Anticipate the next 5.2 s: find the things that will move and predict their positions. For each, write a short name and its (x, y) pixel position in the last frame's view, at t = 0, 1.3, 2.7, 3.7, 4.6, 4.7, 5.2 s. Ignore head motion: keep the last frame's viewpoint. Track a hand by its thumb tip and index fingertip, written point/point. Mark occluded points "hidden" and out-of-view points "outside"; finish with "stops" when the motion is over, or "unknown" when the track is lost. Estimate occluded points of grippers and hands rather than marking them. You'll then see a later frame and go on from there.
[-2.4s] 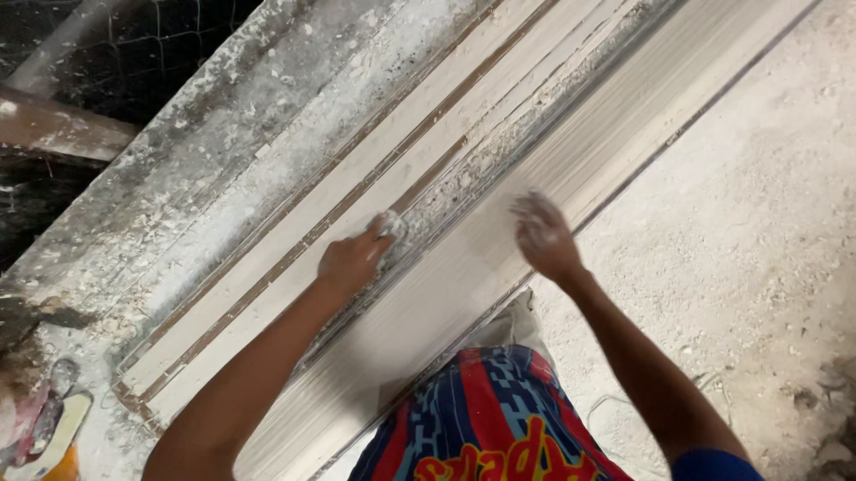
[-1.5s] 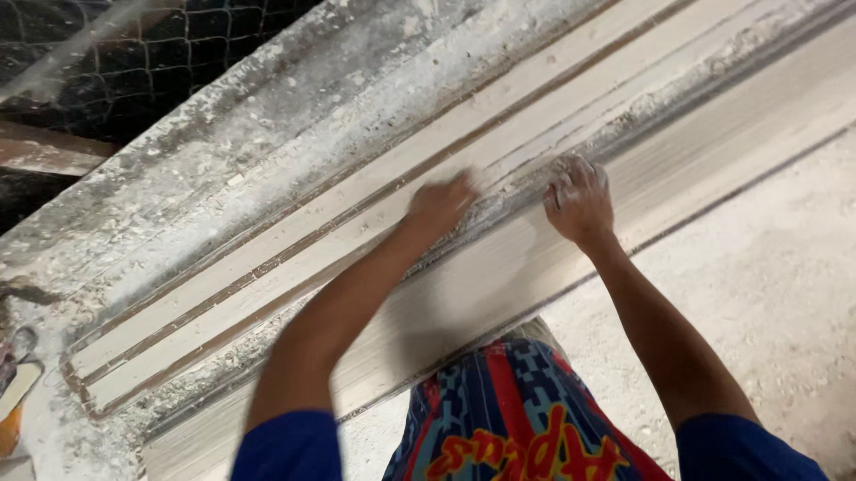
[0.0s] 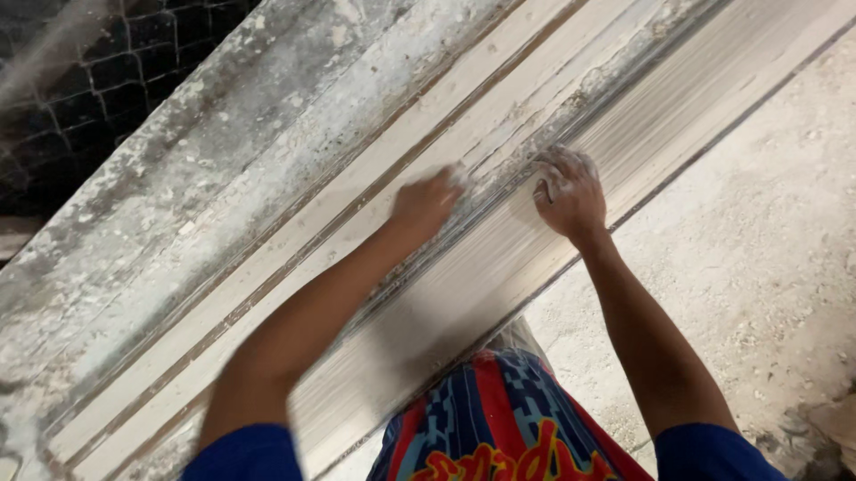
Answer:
plaster-coated putty knife: (457, 178) (442, 189) (467, 160) (588, 46) (517, 114) (520, 114) (540, 92)
left hand: (460, 192)/(470, 183) (438, 202)/(444, 188) (466, 178)/(480, 168) (591, 60)/(590, 62) (513, 136)/(532, 121) (513, 140)/(534, 122) (524, 120)/(546, 109)
right hand: (543, 179)/(541, 165) (534, 186)/(533, 171) (641, 81)/(641, 58) (653, 76)/(649, 63) (711, 30)/(711, 9) (720, 19)/outside (730, 4)/outside

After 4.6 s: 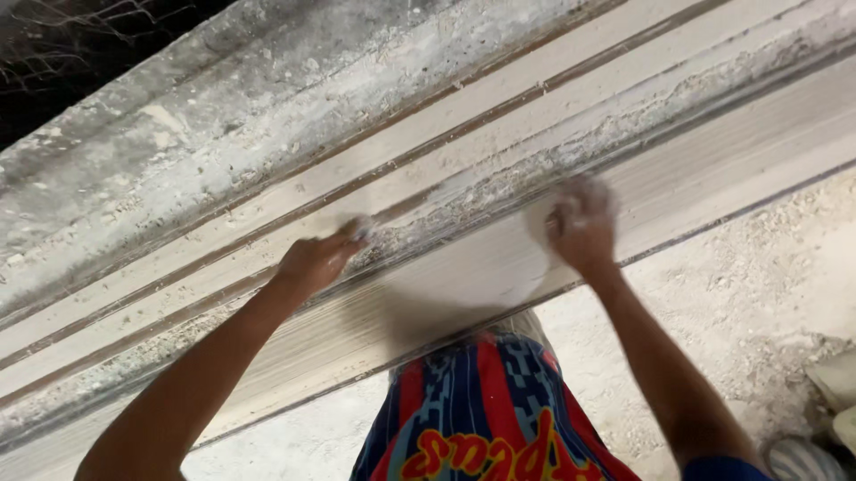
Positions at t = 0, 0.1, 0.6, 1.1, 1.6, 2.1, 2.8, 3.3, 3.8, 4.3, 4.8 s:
plaster-coated putty knife: (360, 230) (361, 231) (394, 211) (445, 194) (426, 203) (406, 210) (458, 194) (506, 156) (594, 109) (489, 162) (487, 170)
left hand: (350, 249)/(373, 239) (346, 254)/(372, 242) (372, 233)/(397, 228) (419, 228)/(443, 216) (413, 229)/(430, 217) (383, 228)/(409, 225) (431, 214)/(463, 205) (506, 170)/(498, 156) (587, 133)/(578, 135) (477, 181)/(503, 166) (471, 188)/(503, 174)
right hand: (553, 208)/(554, 190) (567, 199)/(567, 170) (577, 189)/(578, 168) (579, 185)/(580, 163) (577, 193)/(575, 170) (575, 194)/(576, 173) (574, 198)/(574, 178) (575, 197)/(573, 174) (547, 216)/(558, 187) (717, 113)/(735, 79) (706, 122)/(724, 83)

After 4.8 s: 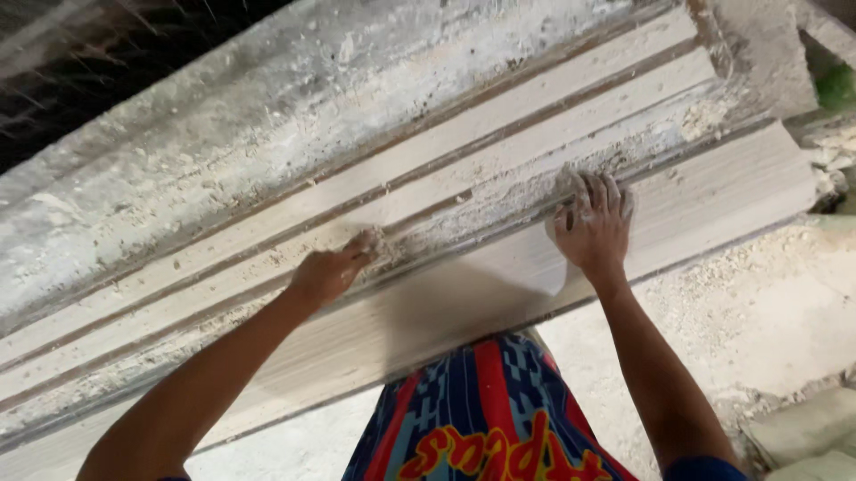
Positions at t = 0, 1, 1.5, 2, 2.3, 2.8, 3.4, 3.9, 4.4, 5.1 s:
plaster-coated putty knife: (370, 243) (309, 277) (247, 316) (229, 332) (245, 326) (213, 341) (234, 329) (231, 329) (192, 339) (114, 362)
left hand: (355, 259)/(385, 247) (304, 302)/(314, 284) (248, 346)/(242, 324) (227, 347)/(227, 336) (243, 342)/(242, 324) (216, 352)/(212, 334) (236, 339)/(239, 327) (253, 329)/(247, 325) (204, 333)/(202, 334) (129, 352)/(131, 350)
right hand: (566, 210)/(580, 175) (575, 208)/(582, 182) (589, 198)/(596, 181) (532, 248)/(535, 226) (511, 246)/(515, 226) (514, 246)/(514, 225) (524, 247)/(522, 223) (386, 252)/(381, 219) (343, 251)/(341, 215) (351, 244)/(330, 216)

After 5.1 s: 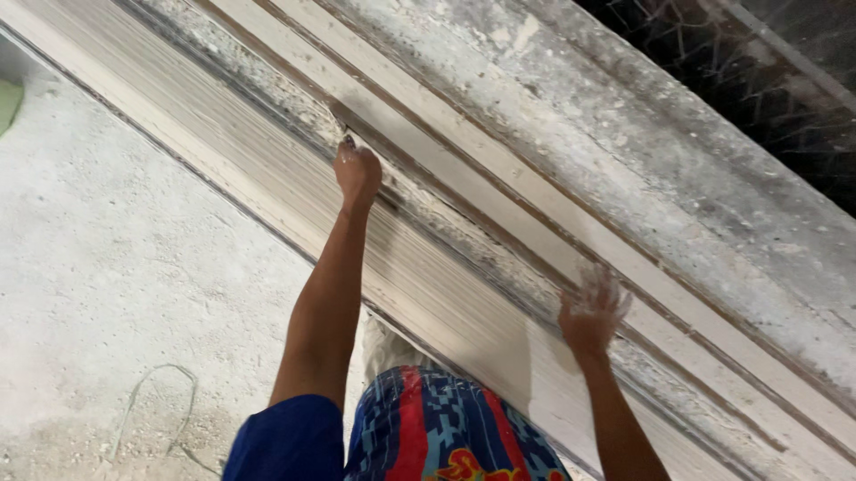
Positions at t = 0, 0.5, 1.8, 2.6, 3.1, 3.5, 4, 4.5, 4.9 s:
plaster-coated putty knife: (344, 134) (299, 104) outside (293, 110) (428, 195) (435, 210) (498, 274) (552, 321) (598, 355)
left hand: (365, 146)/(358, 140) (316, 117)/(302, 107) outside (267, 126)/(274, 129) (404, 203)/(417, 205) (418, 217)/(425, 210) (471, 271)/(490, 273) (528, 325)/(542, 325) (581, 362)/(598, 362)
right hand: (563, 295)/(583, 267) (497, 240)/(520, 215) (278, 135)/(277, 115) (354, 202)/(358, 196) (470, 412)/(477, 405) (500, 408)/(507, 401) (559, 408)/(566, 398) (624, 451)/(631, 442) (695, 478)/(710, 469)

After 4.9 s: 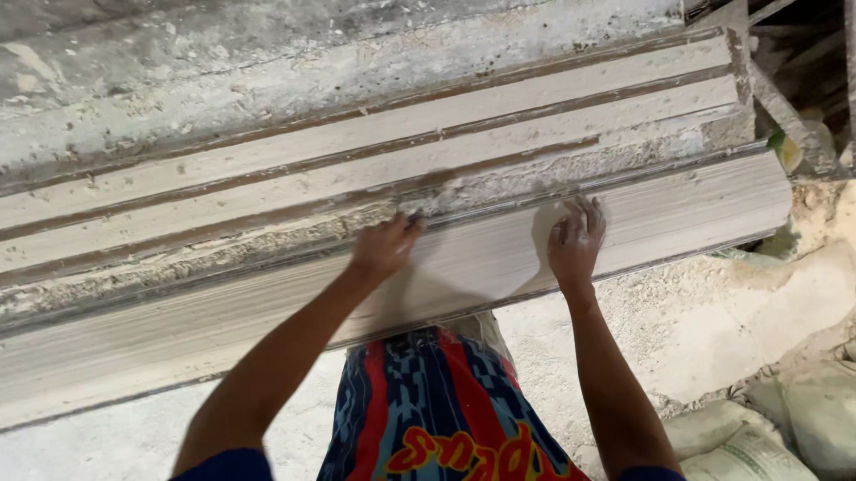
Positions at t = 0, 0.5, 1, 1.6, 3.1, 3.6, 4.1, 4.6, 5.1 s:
plaster-coated putty knife: (419, 214) (463, 204) (510, 190) (552, 184) (636, 13) (667, 8) (590, 23) (557, 152) (518, 167)
left hand: (413, 232)/(424, 218) (466, 224)/(473, 211) (495, 213)/(504, 203) (543, 207)/(553, 192) (607, 40)/(631, 22) (654, 7)/(664, 9) (579, 42)/(579, 37) (526, 177)/(550, 147) (500, 189)/(521, 181)
right hand: (562, 222)/(564, 205) (564, 223)/(570, 205) (592, 214)/(596, 195) (692, 174)/(702, 154) (686, 177)/(702, 161) (690, 181)/(702, 164) (687, 178)/(696, 164) (681, 176)/(689, 160) (698, 147)/(719, 122)

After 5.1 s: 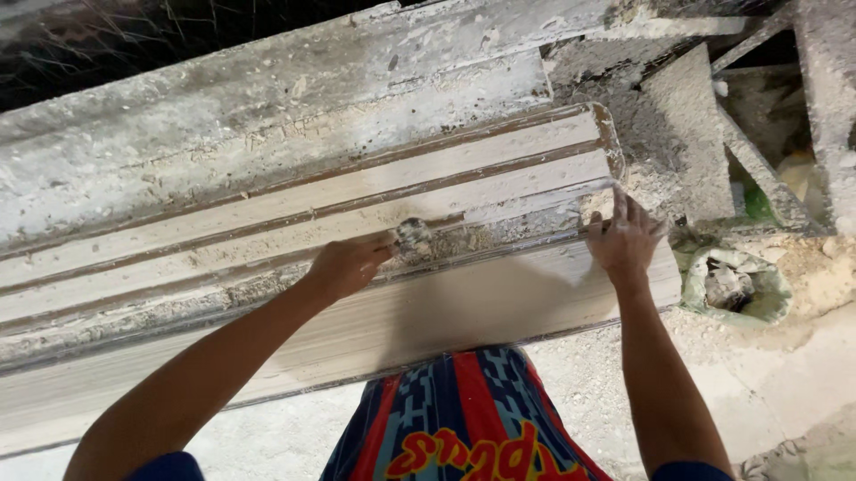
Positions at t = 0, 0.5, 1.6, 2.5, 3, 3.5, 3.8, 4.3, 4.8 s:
plaster-coated putty knife: (404, 239) (452, 222) (431, 238) (479, 220) (533, 201) (584, 189) (588, 185) (394, 309) (265, 393)
left hand: (386, 261)/(407, 252) (417, 251)/(430, 242) (415, 256)/(435, 245) (472, 237)/(483, 238) (520, 232)/(519, 226) (552, 213)/(552, 215) (571, 208)/(568, 206) (393, 344)/(376, 313) (282, 412)/(268, 399)
right hand: (603, 213)/(624, 187) (595, 219)/(614, 188) (590, 220)/(612, 191) (590, 223)/(604, 198) (589, 223)/(598, 204) (587, 227)/(589, 217) (584, 224)/(587, 220) (609, 212)/(610, 209) (353, 278)/(362, 270)

